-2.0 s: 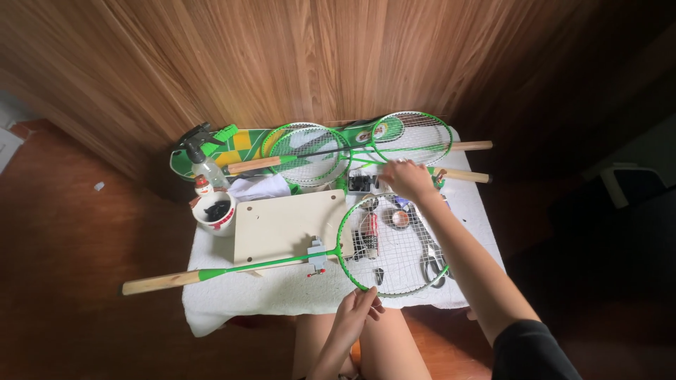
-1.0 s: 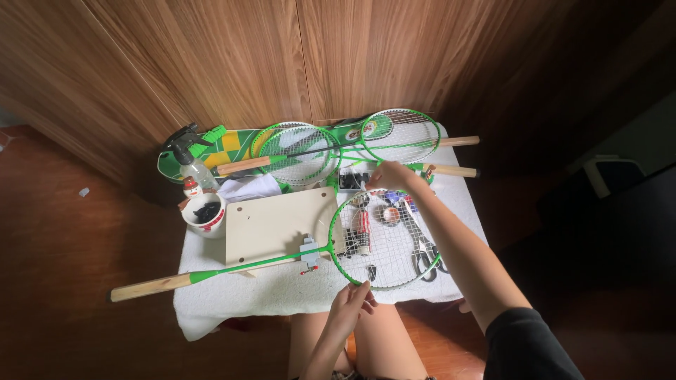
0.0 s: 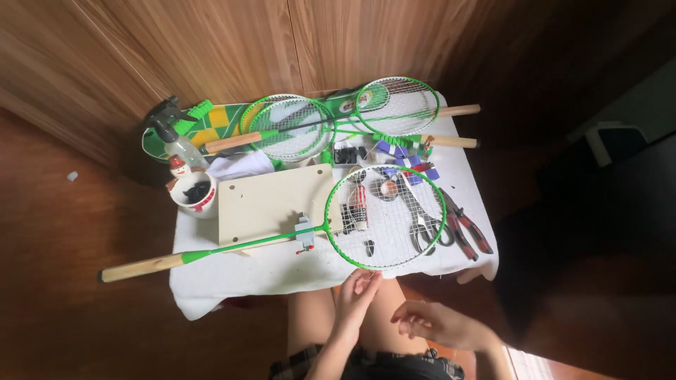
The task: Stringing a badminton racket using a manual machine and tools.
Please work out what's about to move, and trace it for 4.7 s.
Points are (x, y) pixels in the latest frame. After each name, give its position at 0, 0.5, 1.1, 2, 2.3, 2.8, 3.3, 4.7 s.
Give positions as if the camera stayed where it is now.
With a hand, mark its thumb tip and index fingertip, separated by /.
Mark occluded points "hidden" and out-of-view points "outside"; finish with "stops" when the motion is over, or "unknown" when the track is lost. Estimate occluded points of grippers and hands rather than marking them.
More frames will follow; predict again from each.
white racket string: (378, 274) (383, 274) (389, 271) (393, 272) (384, 276) (377, 277) (380, 273) (373, 295)
left hand: (379, 276)/(380, 279) (381, 273)/(379, 274) (380, 272)/(383, 280) (386, 273)/(377, 283) (383, 275)/(383, 281) (374, 271)/(373, 270) stops
right hand: (399, 329)/(395, 325) (396, 272)/(390, 266) (402, 268)/(391, 268) (403, 266)/(392, 269) (392, 276)/(385, 281) (385, 275)/(385, 278) (390, 273)/(383, 275) (369, 326)/(367, 320)

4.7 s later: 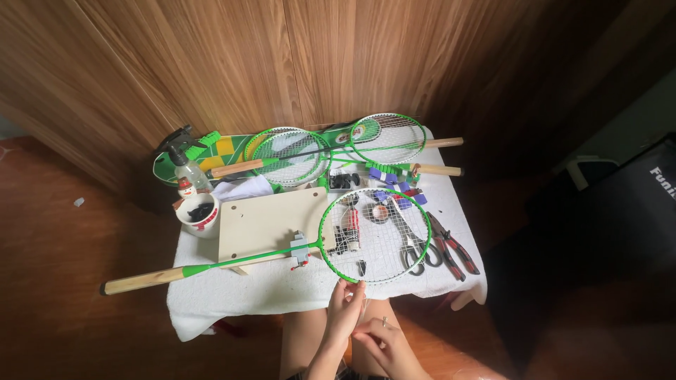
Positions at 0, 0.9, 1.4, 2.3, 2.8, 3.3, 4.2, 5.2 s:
white racket string: (364, 308) (371, 342) (437, 322) (403, 306) stops
left hand: (363, 283)/(362, 285) (363, 285)/(364, 286) (365, 284)/(365, 289) (343, 192)/(343, 193) (342, 195)/(342, 196) (338, 192)/(340, 195) (344, 201)/(342, 199) (339, 193)/(342, 195)
right hand: (360, 338)/(358, 333) (380, 323)/(363, 319) (478, 288)/(468, 278) (444, 260)/(445, 244) (420, 241)/(425, 231) stops

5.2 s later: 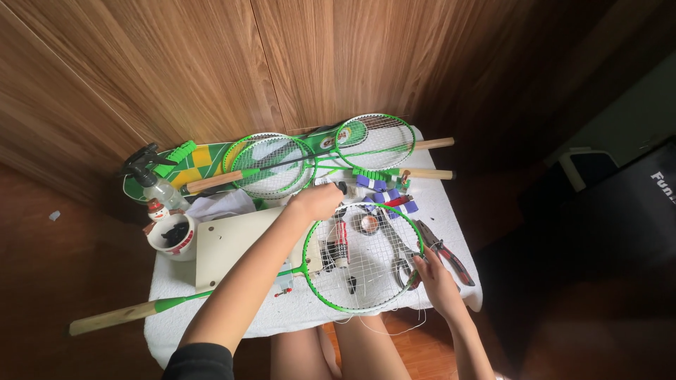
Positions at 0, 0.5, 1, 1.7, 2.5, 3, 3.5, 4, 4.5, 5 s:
white racket string: (395, 332) (396, 335) (341, 227) (343, 219) (335, 210) (333, 210) (332, 210) (332, 206) (332, 195) (336, 201)
left hand: (325, 206)/(328, 207) (316, 212)/(314, 206) (306, 246)/(306, 235) stops
right hand: (414, 259)/(419, 245) (416, 248)/(426, 229) (339, 226)/(344, 223) (348, 217)/(351, 215) (339, 206)/(339, 206) (332, 210)/(337, 209) (333, 206)/(339, 205) (333, 206)/(338, 204) (334, 190)/(338, 187) (338, 197)/(344, 193)

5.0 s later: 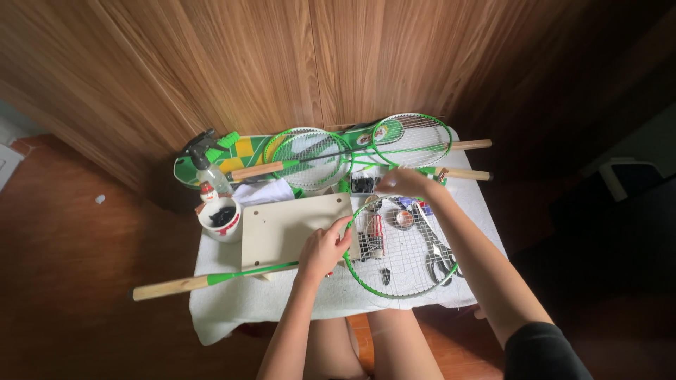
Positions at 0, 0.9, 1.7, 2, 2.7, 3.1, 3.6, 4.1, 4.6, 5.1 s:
white racket string: (375, 192) (375, 195) (388, 173) (381, 185) (375, 184) (391, 157) (389, 300) stops
right hand: (377, 189)/(381, 186) (374, 196)/(378, 195) (399, 149)/(398, 150) (371, 195)/(373, 195) (377, 189)/(378, 187) (402, 139)/(398, 137) (440, 270)/(417, 258) (391, 302)/(385, 303) (387, 300)/(383, 304) (391, 294)/(389, 310)

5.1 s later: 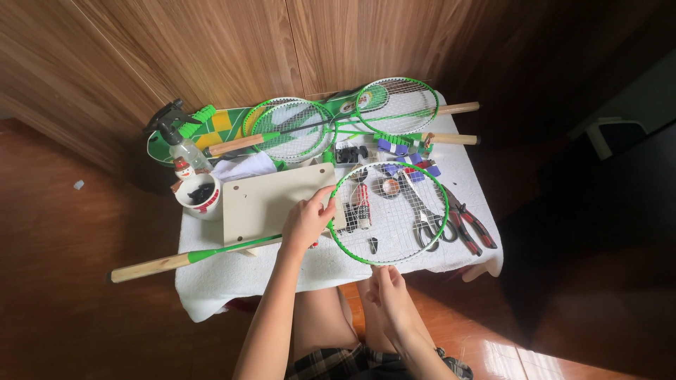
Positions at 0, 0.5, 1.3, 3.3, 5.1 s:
white racket string: (374, 268) (374, 269) (376, 271) (441, 316) (389, 326)
right hand: (379, 264)/(378, 279) (381, 266)/(377, 275) (379, 274)/(378, 278) (529, 376)/outside (464, 319)/(451, 311)

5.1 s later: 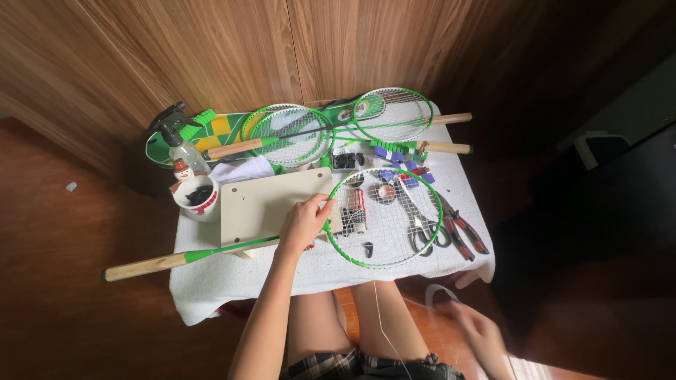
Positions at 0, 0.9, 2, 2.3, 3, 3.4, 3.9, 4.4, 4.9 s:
white racket string: (382, 327) (354, 309) (370, 272) (374, 291) (387, 271) (391, 271) (402, 268) (400, 262) (406, 251)
right hand: (456, 320)/(443, 313) outside (372, 273)/(368, 280) (373, 316)/(375, 313) (422, 262)/(414, 272) (425, 267)/(424, 280) (413, 254)/(410, 250) (402, 247)/(393, 241) (412, 245)/(409, 240)

